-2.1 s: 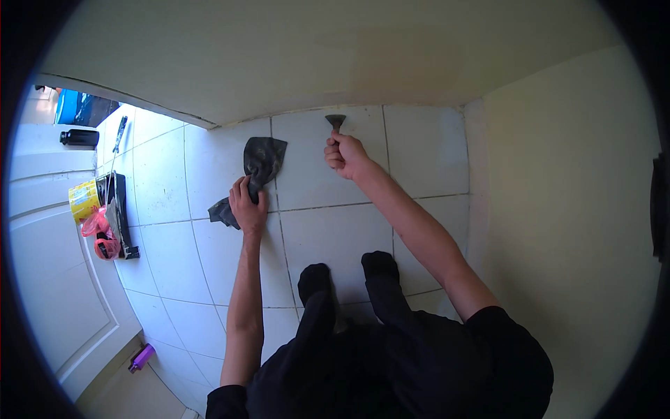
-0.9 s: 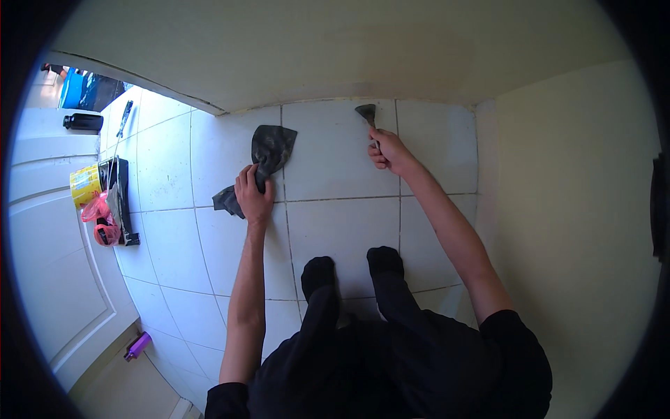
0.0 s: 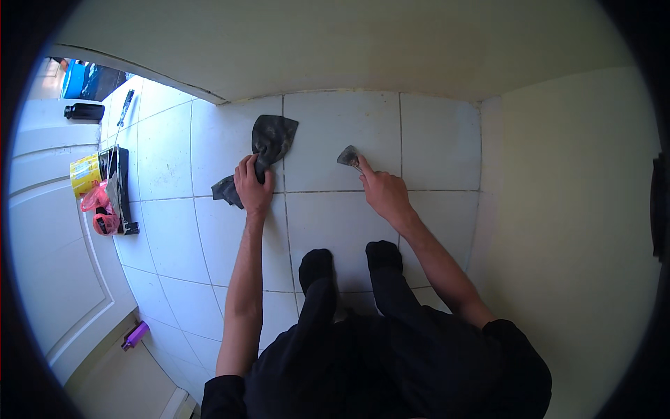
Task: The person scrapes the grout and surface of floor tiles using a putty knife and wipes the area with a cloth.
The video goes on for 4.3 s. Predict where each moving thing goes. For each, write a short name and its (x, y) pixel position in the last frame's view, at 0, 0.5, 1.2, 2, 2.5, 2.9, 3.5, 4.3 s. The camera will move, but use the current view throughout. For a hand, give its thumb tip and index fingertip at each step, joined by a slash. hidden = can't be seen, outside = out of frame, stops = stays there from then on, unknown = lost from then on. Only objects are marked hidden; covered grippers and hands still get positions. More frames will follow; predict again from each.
metal putty knife: (356, 163) (374, 171) (349, 162) (339, 174) (335, 159) (342, 185) (353, 197) (368, 185)
right hand: (365, 181)/(364, 164) (384, 184)/(391, 178) (355, 179)/(359, 163) (347, 180)/(359, 185) (345, 181)/(344, 157) (349, 198)/(352, 169) (366, 216)/(373, 215) (370, 196)/(381, 205)

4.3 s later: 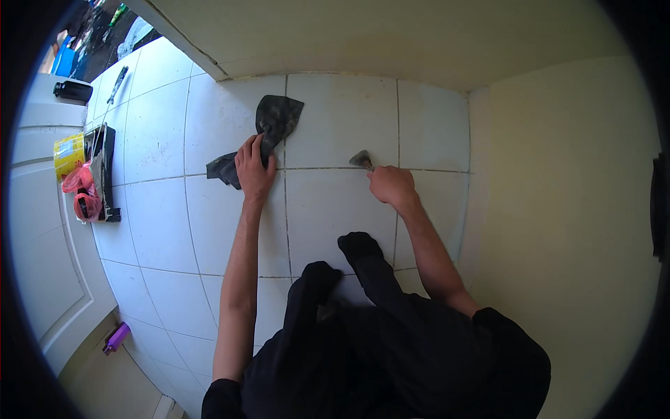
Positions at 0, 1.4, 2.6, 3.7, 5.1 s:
metal putty knife: (367, 164) (367, 177) (380, 159) (335, 166) (337, 166)
right hand: (369, 174)/(379, 184) (377, 192)/(377, 194) (389, 178)/(388, 180) (348, 187)/(349, 190) (351, 186)/(350, 189)

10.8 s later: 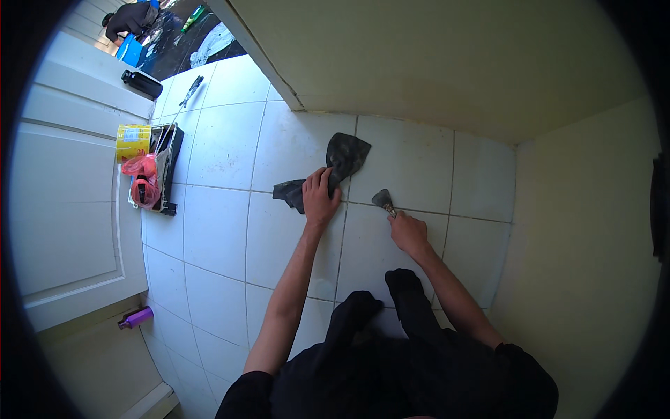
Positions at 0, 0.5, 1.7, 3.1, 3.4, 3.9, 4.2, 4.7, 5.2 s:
metal putty knife: (388, 206) (390, 207) (393, 205) (410, 203) (409, 199) (408, 204) (407, 205) (407, 201) (411, 197)
right hand: (390, 219)/(400, 223) (391, 221)/(401, 224) (397, 218)/(397, 207) (413, 224)/(419, 195) (410, 219)/(416, 198) (409, 222)/(414, 203) (409, 223)/(415, 203) (411, 220)/(414, 201) (414, 214)/(418, 198)

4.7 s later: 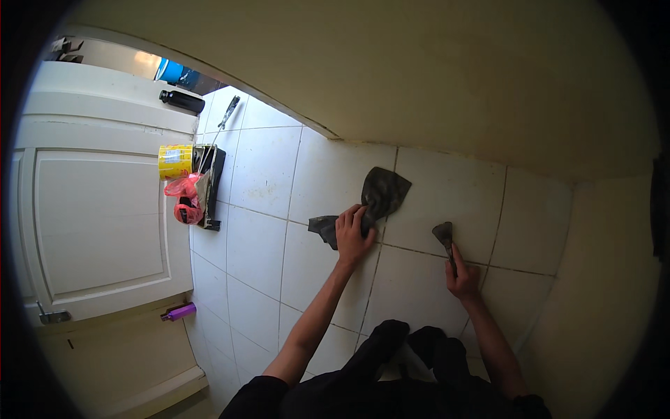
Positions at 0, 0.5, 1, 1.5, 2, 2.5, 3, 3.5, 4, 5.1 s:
metal putty knife: (447, 243) (452, 238) (456, 249) (450, 250) (453, 241) (465, 217) (469, 211) (463, 201) (475, 191) (467, 182)
right hand: (448, 263)/(454, 244) (452, 257)/(459, 240) (460, 264)/(465, 259) (451, 270)/(463, 252) (455, 258)/(463, 259) (474, 249)/(476, 232) (473, 240)/(477, 218) (466, 226)/(469, 215) (477, 209)/(479, 199) (472, 197)/(470, 186)

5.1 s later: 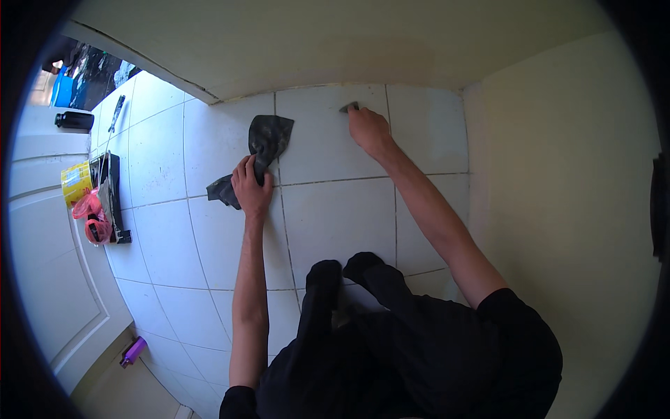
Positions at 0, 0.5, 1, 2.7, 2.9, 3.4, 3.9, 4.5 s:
metal putty knife: (351, 109) (349, 109) (379, 114) (341, 106) (336, 118) (330, 105) (316, 101) (310, 100)
right hand: (359, 120)/(354, 113) (361, 112)/(361, 109) (387, 121)/(384, 114) (350, 121)/(347, 119) (347, 128)/(344, 125) (349, 122)/(339, 117) (327, 110)/(320, 107) (318, 108)/(315, 108)

